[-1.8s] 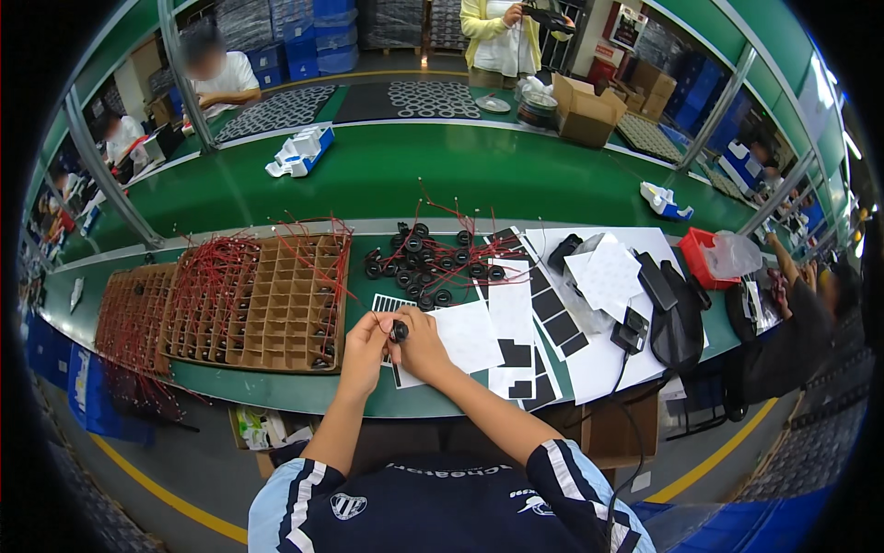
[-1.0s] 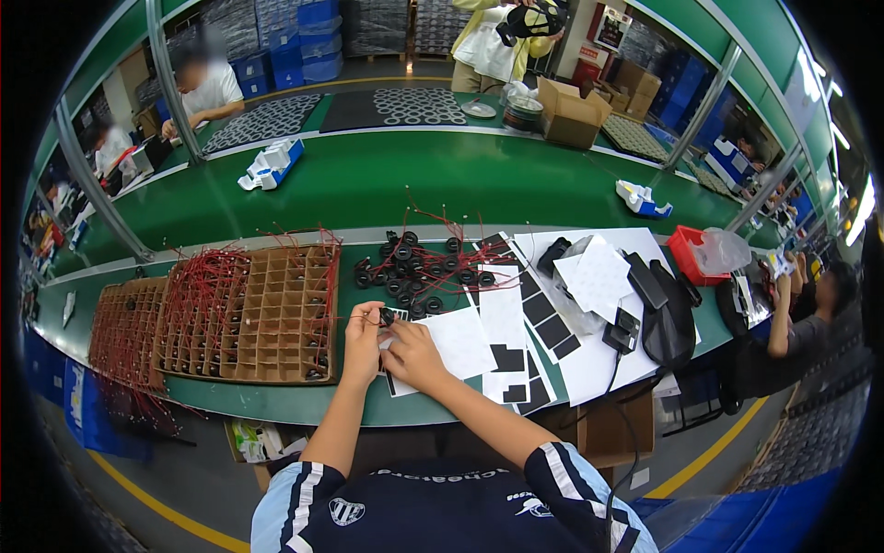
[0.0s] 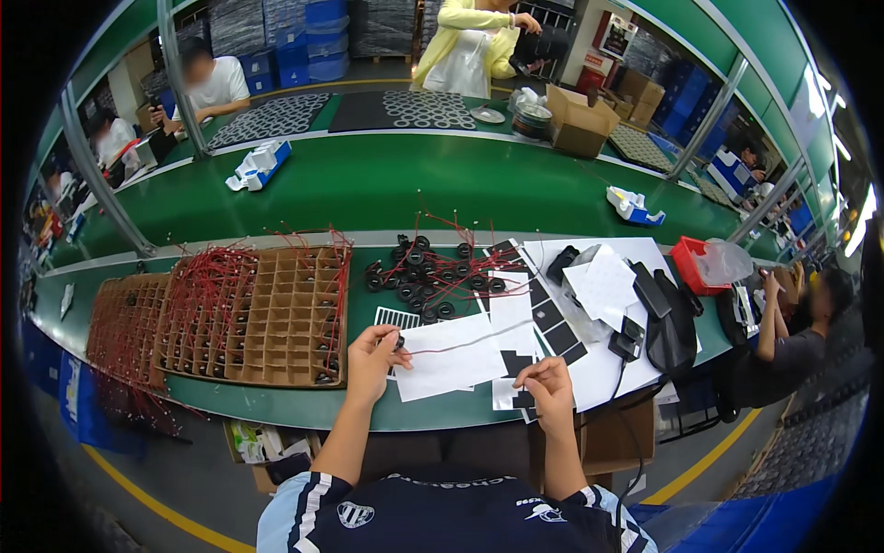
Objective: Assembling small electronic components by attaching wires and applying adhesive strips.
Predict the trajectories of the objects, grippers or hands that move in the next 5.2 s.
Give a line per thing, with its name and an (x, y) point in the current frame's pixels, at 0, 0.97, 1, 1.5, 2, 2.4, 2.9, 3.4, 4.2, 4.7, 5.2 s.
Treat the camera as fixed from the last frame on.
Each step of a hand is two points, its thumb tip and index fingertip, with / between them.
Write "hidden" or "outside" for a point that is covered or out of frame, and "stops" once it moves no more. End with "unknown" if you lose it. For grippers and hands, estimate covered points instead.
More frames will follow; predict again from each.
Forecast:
round black speaker with red wire: (396, 341) (397, 359) (396, 359) (399, 354) (403, 357) (417, 366) (443, 385) (448, 389) (441, 391) (432, 385) (442, 395)
thin black adhesive strip: (525, 397) (518, 401) (518, 402) (515, 398) (514, 402) (505, 409) (475, 413) (478, 412) (457, 395) stops
left hand: (393, 333)/(398, 330) (390, 359)/(395, 344) (390, 359)/(395, 345) (393, 364)/(402, 340) (394, 369)/(406, 338) (410, 375)/(419, 348) (449, 401)/(444, 364) (454, 409)/(444, 372) (451, 404)/(441, 377) (436, 389)/(427, 373) (434, 387)/(435, 379)
right hand: (526, 381)/(538, 369) (514, 384)/(510, 365) (513, 384)/(510, 365) (513, 383)/(508, 367) (510, 386)/(505, 370) (497, 386)/(492, 376) (471, 399)/(466, 391) (470, 395)/(466, 391) (458, 397)/(463, 389) (457, 409)/(461, 405) (460, 404)/(459, 406)

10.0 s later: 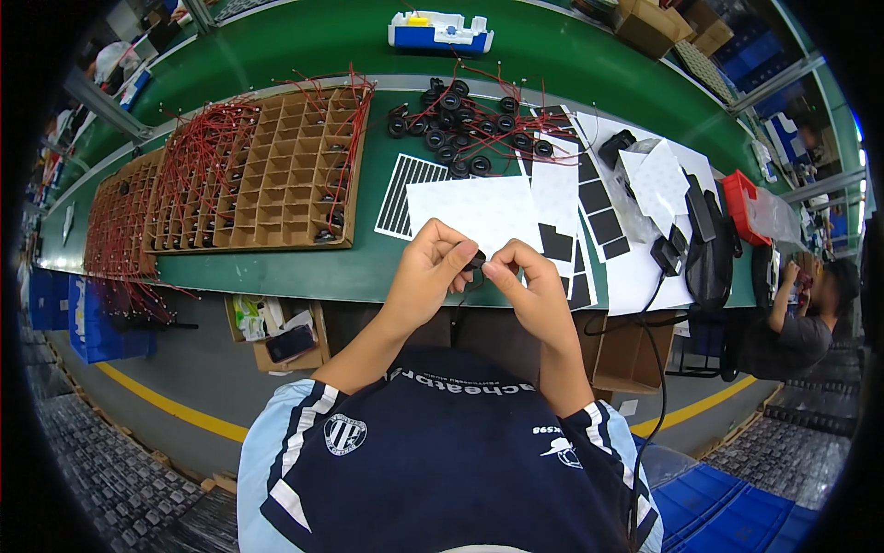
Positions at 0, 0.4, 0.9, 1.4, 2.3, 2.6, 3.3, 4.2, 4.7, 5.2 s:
round black speaker with red wire: (472, 260) (469, 256) (475, 266) (470, 263) (459, 270) (463, 265) (468, 280) (439, 268) (446, 263) (446, 274)
left hand: (471, 243)/(468, 249) (478, 255)/(473, 249) (467, 249)/(466, 250) (455, 240)/(457, 209) (464, 245)/(459, 213) (486, 280)/(478, 230) (494, 280)/(498, 244) (468, 261)/(477, 251) (469, 279)/(462, 251) (457, 291)/(460, 268)
right hand: (485, 269)/(494, 273) (484, 271)/(495, 275) (485, 278)/(497, 278) (456, 284)/(464, 230) (456, 295)/(465, 233) (467, 287)/(465, 246) (477, 272)/(477, 263) (565, 236)/(563, 227) (560, 233)/(560, 225) (556, 236)/(555, 227)

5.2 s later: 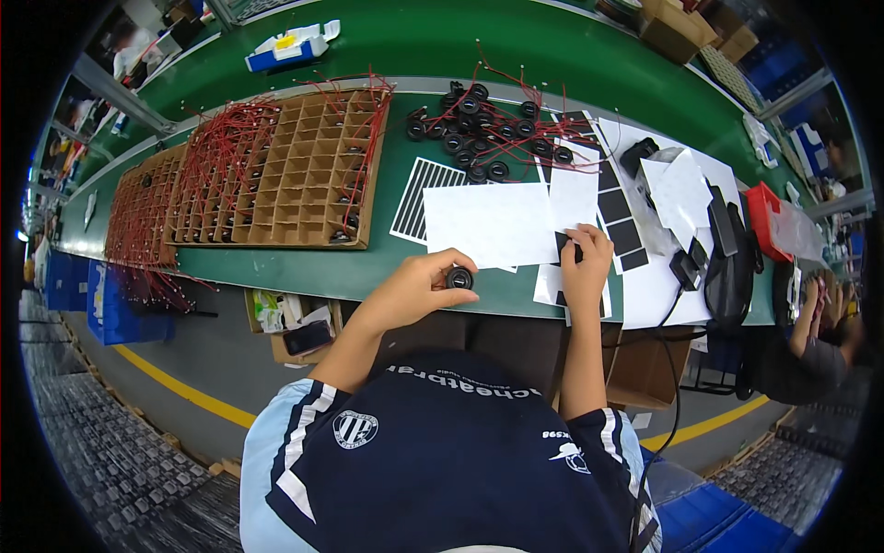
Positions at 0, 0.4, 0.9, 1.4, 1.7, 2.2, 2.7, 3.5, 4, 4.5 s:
round black speaker with red wire: (459, 279) (448, 260) (247, 216) (336, 128) (338, 128) (337, 129) (332, 128) (324, 126) (327, 126) (325, 133)
left hand: (468, 297)/(472, 274) (465, 282)/(465, 249) (263, 240)/(260, 201) (323, 134)/(335, 116) (324, 129)/(345, 109) (317, 120)/(335, 96) (345, 81)/(356, 61) (332, 119)/(319, 111) (340, 125)/(321, 117) (333, 129)/(320, 127)
right hand: (573, 244)/(572, 234) (571, 245)/(573, 235) (572, 245)/(574, 237) (570, 244)/(572, 236) (571, 243)/(573, 236) (571, 242)/(573, 236) (569, 240)/(571, 236) (567, 241)/(570, 235) (584, 237)/(587, 228) (657, 210)/(685, 201)

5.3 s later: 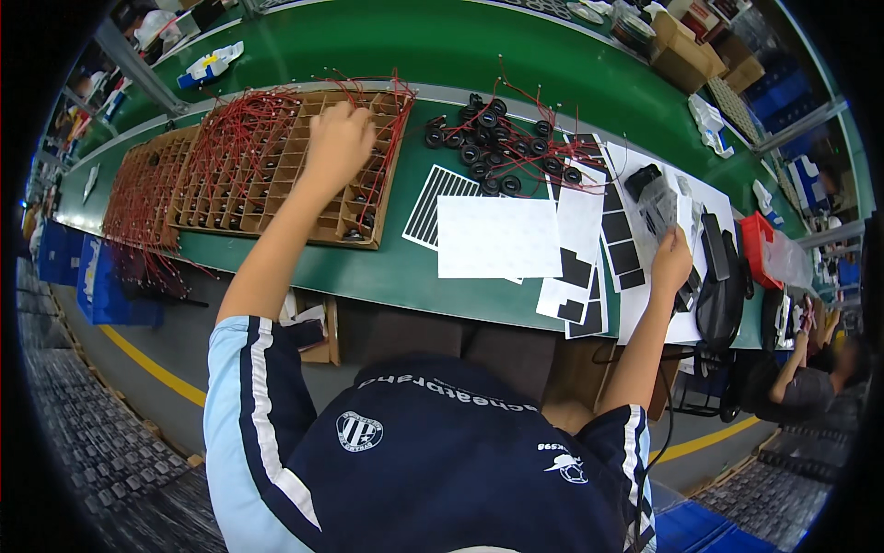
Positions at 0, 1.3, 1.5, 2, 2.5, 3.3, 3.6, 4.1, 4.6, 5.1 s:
white rectangular backing sheet: (499, 238) (501, 264) (485, 297) (206, 235) (297, 357) hidden hidden hidden hidden hidden
bunch of white backing papers: (682, 217) (529, 233) (512, 269) (211, 220) (298, 354) hidden hidden hidden hidden hidden
left hand: (373, 129)/(369, 120) (523, 177)/(522, 215) (510, 258)/(515, 257) (147, 227)/(157, 214) (291, 364)/(290, 361) (342, 312)/(326, 311) (362, 350)/(350, 353) (481, 240)/(481, 242) (503, 187)/(487, 155) (487, 170)/(478, 156)
right hand: (666, 230)/(668, 226) (526, 282)/(529, 259) (497, 322)/(504, 289) (569, 301)/(572, 285) (559, 277)/(556, 263) (557, 286)/(555, 268) (555, 279)/(551, 265) (589, 263)/(595, 245) (569, 261)/(577, 245) (571, 261)/(577, 252)

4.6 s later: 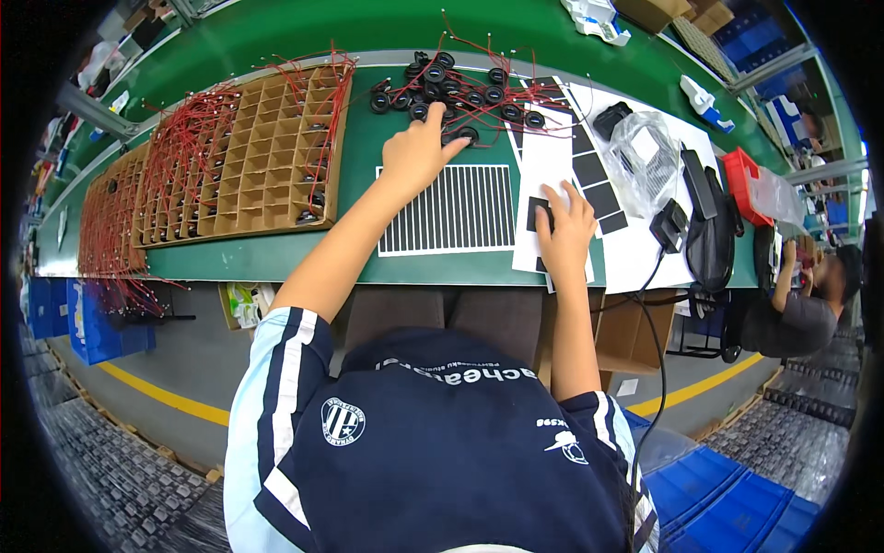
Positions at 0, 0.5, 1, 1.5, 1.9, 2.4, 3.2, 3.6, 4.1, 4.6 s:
round black speaker with red wire: (428, 129) (430, 127) (411, 212) (434, 269) (500, 249) (515, 259) (462, 271) (464, 274) (451, 257) (421, 214)
left hand: (462, 140)/(441, 111) (441, 125)/(430, 112) (392, 195)/(416, 195) (422, 265)/(441, 254) (499, 250)/(515, 237) (516, 257)/(526, 250) (459, 270)/(473, 254) (461, 277)/(471, 255) (448, 255)/(461, 240) (428, 200)/(433, 193)
right hand: (544, 210)/(550, 192) (546, 210)/(551, 199) (546, 210)/(557, 200) (550, 209)/(557, 201) (551, 210)/(555, 200) (558, 205)/(563, 202) (493, 267)/(486, 271) (489, 269)/(484, 270) (487, 237)/(491, 199) (504, 185)/(515, 162)

